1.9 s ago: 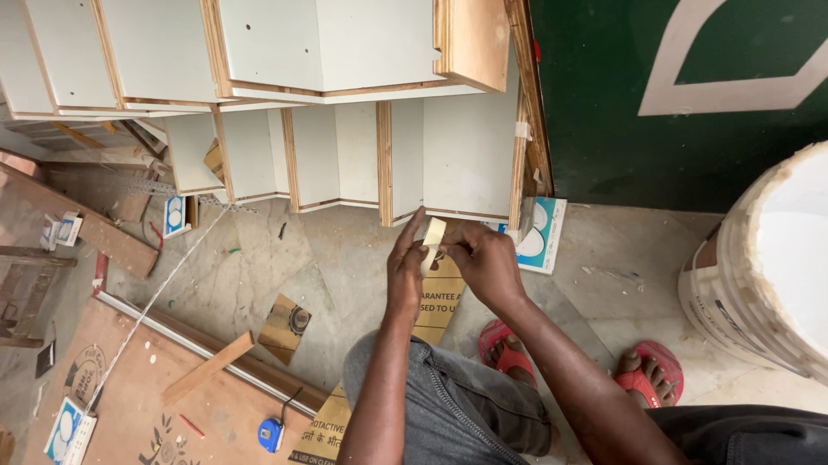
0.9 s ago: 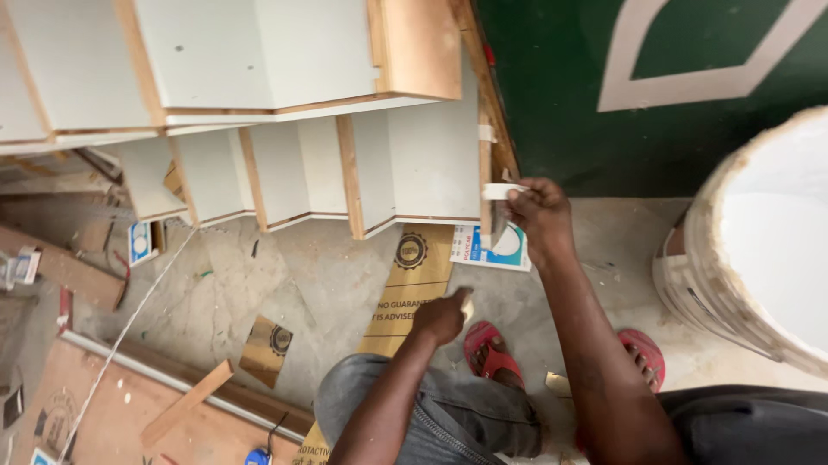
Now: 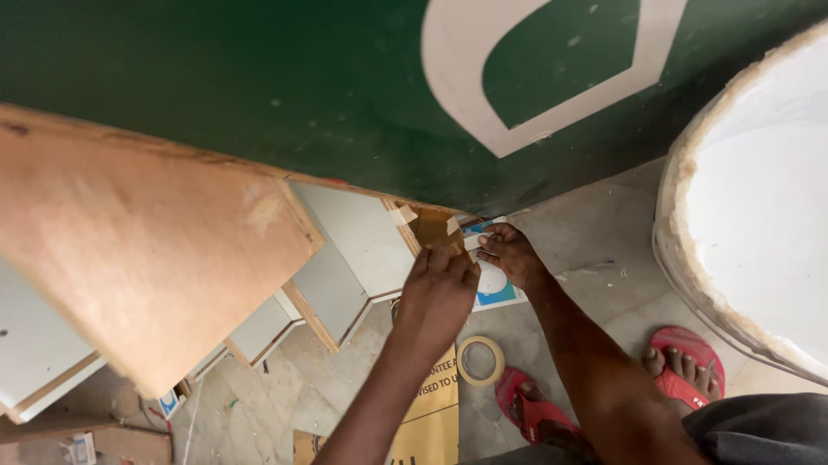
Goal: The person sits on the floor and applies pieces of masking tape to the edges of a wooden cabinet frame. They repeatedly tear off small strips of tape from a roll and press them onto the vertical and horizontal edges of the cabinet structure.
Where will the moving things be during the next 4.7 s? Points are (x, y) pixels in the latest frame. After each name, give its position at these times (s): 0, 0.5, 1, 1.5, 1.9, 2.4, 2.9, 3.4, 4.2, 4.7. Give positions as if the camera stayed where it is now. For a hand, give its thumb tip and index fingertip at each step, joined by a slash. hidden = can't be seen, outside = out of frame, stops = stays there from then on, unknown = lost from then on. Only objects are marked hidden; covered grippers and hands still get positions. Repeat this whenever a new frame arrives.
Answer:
left hand: (463, 289)/(468, 274) (465, 258)/(463, 255) (473, 252)/(470, 245) (473, 254)/(471, 245) (475, 249)/(476, 239) (476, 250)/(473, 239) (474, 250)/(473, 240) (474, 252)/(470, 245) (473, 248)/(473, 242) (461, 346)/(456, 349)
right hand: (484, 239)/(486, 232) (474, 237)/(477, 231) (474, 239)/(475, 233) (470, 239)/(474, 233) (468, 241)/(471, 234) (467, 241)/(467, 237) (466, 241)/(467, 239) (476, 233)/(473, 235) (469, 246)/(461, 245) (490, 246)/(482, 248)

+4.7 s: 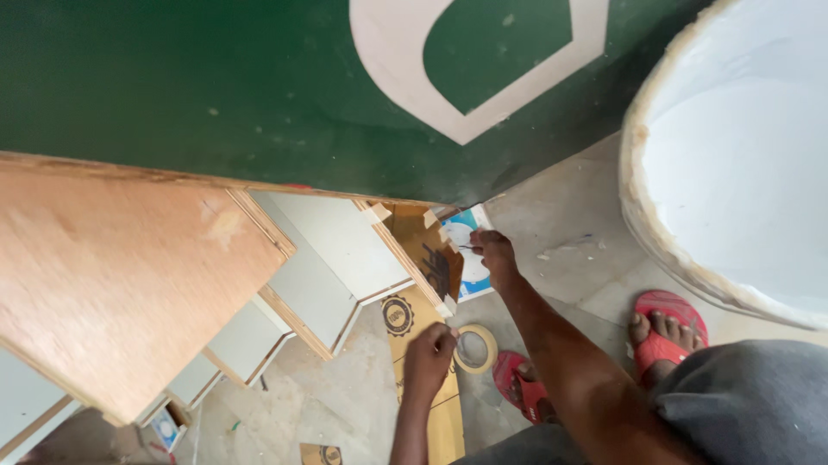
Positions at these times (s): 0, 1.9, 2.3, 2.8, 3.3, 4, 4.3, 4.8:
roll of cream masking tape: (474, 349) hidden outside outside outside outside outside outside
right hand: (477, 235)/(470, 238) (677, 349)/(660, 333) outside outside outside outside outside outside

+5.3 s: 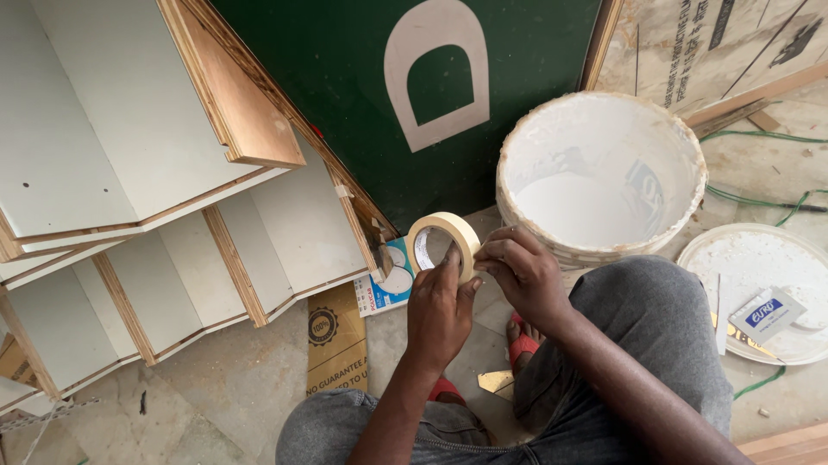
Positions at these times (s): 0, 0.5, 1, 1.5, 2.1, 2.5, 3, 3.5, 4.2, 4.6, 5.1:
roll of cream masking tape: (442, 248) (443, 246) (443, 249) (448, 252) (450, 249) (440, 243) (442, 249) (443, 248) (467, 274) (462, 273) (459, 272)
thin metal cutter blade: hidden hidden hidden hidden hidden (470, 262) (493, 249) (497, 232) hidden hidden hidden
left hand: (479, 281)/(457, 244) (476, 278)/(456, 244) (474, 280)/(456, 244) (468, 271)/(458, 246) (471, 276)/(458, 240) (460, 266)/(447, 235) (453, 268)/(448, 241) (449, 264)/(448, 241) (468, 275)/(466, 263) (459, 274)/(462, 265) (450, 273)/(456, 263)
right hand: (481, 262)/(484, 255) (480, 263)/(484, 249) (478, 263)/(487, 250) (477, 262)/(477, 235) (482, 253)/(484, 243) (480, 264)/(482, 258) (472, 256)/(481, 251) (470, 261)/(479, 260) (481, 263)/(491, 263) (478, 265)/(488, 266) (474, 268)/(483, 270)

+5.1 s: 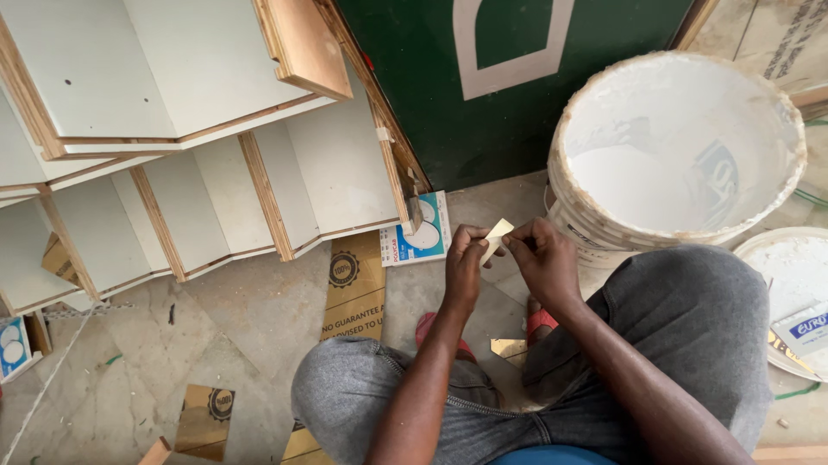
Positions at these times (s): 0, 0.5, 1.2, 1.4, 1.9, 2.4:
roll of cream masking tape: (492, 243) (486, 235) (452, 283) (452, 300) (445, 288) (445, 288)
short strip of masking tape: hidden hidden (468, 224) (458, 236) (440, 227) (429, 223)
thin metal cutter blade: hidden hidden hidden hidden (453, 216) (429, 213)
left hand: (482, 242)/(490, 233) (483, 240)/(486, 232) (455, 289)/(451, 272) (455, 281)/(446, 267) (437, 236)/(436, 235) (432, 231)/(432, 233)
right hand: (509, 240)/(519, 245) (510, 238)/(520, 241) (475, 227)/(477, 229) (460, 233)/(465, 234) (444, 223)/(446, 219) (434, 219)/(434, 217)

